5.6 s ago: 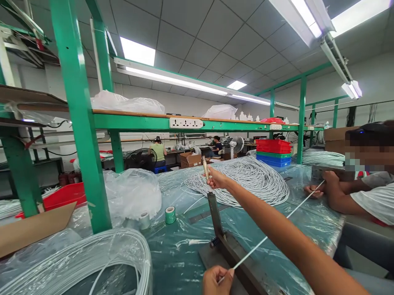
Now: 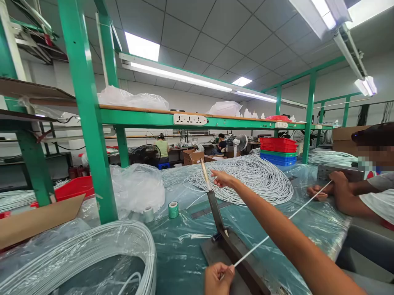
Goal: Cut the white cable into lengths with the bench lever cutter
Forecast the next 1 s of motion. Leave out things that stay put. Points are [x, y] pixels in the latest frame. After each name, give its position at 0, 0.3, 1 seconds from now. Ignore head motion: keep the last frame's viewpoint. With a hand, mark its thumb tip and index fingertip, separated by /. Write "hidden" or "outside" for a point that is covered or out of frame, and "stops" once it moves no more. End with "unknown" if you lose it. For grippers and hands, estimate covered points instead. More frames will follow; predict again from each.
white cable: [268, 238] [260, 241] [281, 228]
bench cutter lever with blade: [211, 195] [211, 193] [261, 244]
right hand: [210, 169]/[208, 177] [203, 169]/[202, 178] [296, 268]/[278, 256]

